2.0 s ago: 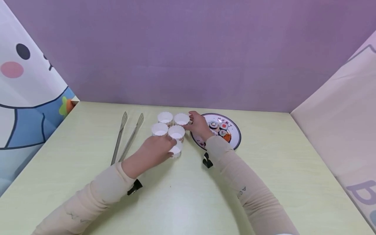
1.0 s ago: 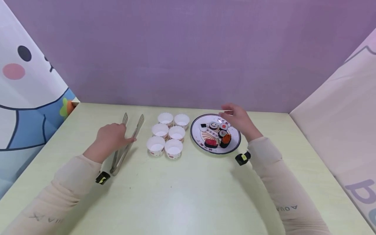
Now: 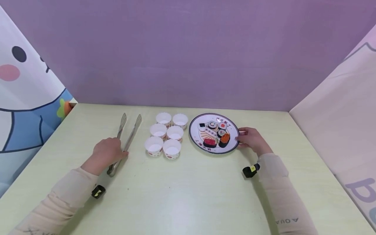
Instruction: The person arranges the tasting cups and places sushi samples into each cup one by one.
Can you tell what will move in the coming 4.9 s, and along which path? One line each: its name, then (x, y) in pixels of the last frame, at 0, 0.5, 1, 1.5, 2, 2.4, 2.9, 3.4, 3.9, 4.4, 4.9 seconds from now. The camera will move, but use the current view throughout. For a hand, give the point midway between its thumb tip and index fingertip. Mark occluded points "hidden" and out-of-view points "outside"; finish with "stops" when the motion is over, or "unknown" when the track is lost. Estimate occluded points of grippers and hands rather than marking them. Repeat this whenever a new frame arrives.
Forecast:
metal tongs: (124, 142) (120, 139) (115, 132) (134, 123) (166, 126) (180, 127) (186, 129) (187, 132) (188, 132) (188, 132) (183, 126)
left hand: (121, 156) (112, 149) (104, 142) (123, 133) (154, 134) (169, 133) (176, 135) (178, 140) (178, 141) (178, 140) (173, 134)

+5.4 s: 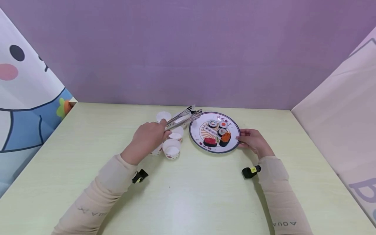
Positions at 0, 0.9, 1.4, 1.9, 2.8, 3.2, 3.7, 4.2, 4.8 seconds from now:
metal tongs: (176, 121) (165, 123) (165, 124) (164, 124) (164, 124) (164, 123) (165, 123) (165, 122) (173, 122)
small black sushi roll: (193, 112) (180, 114) (180, 115) (180, 116) (180, 117) stops
left hand: (165, 130) (153, 133) (152, 134) (152, 134) (152, 132) (153, 131) (153, 131) (153, 130) (161, 131)

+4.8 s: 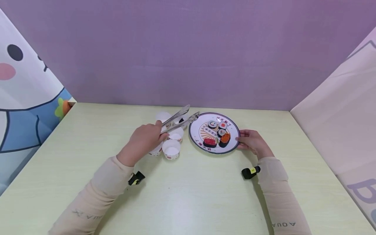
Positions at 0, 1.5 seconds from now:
metal tongs: (173, 123) (199, 128)
left hand: (162, 132) (189, 136)

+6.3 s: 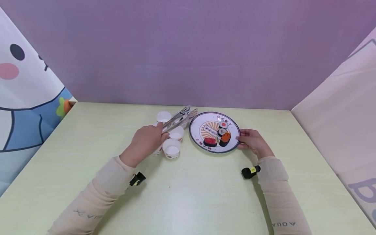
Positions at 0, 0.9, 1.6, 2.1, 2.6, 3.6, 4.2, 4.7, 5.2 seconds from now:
metal tongs: (174, 123) (155, 123) (150, 124) (150, 124) (150, 124) (150, 124) (148, 122) (150, 122) (157, 124)
round sushi roll with dark filling: (189, 112) (172, 113) (165, 114) (165, 115) (165, 115) (166, 118) (166, 122) stops
left hand: (163, 133) (143, 137) (137, 137) (137, 137) (136, 138) (137, 137) (136, 136) (137, 134) (144, 137)

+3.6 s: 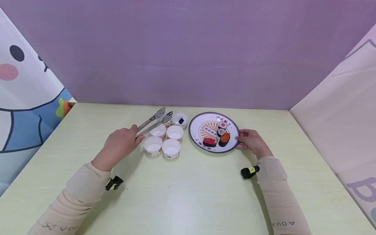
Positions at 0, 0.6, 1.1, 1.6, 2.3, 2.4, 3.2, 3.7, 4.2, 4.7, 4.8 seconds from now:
metal tongs: (149, 124) (147, 123) (149, 123) (156, 124) (167, 131) (168, 132) (178, 141) (182, 144) (185, 144) (188, 145) (189, 145)
left hand: (136, 138) (135, 136) (136, 134) (143, 138) (154, 143) (156, 144) (167, 146) (171, 151) (174, 152) (178, 149) (178, 149)

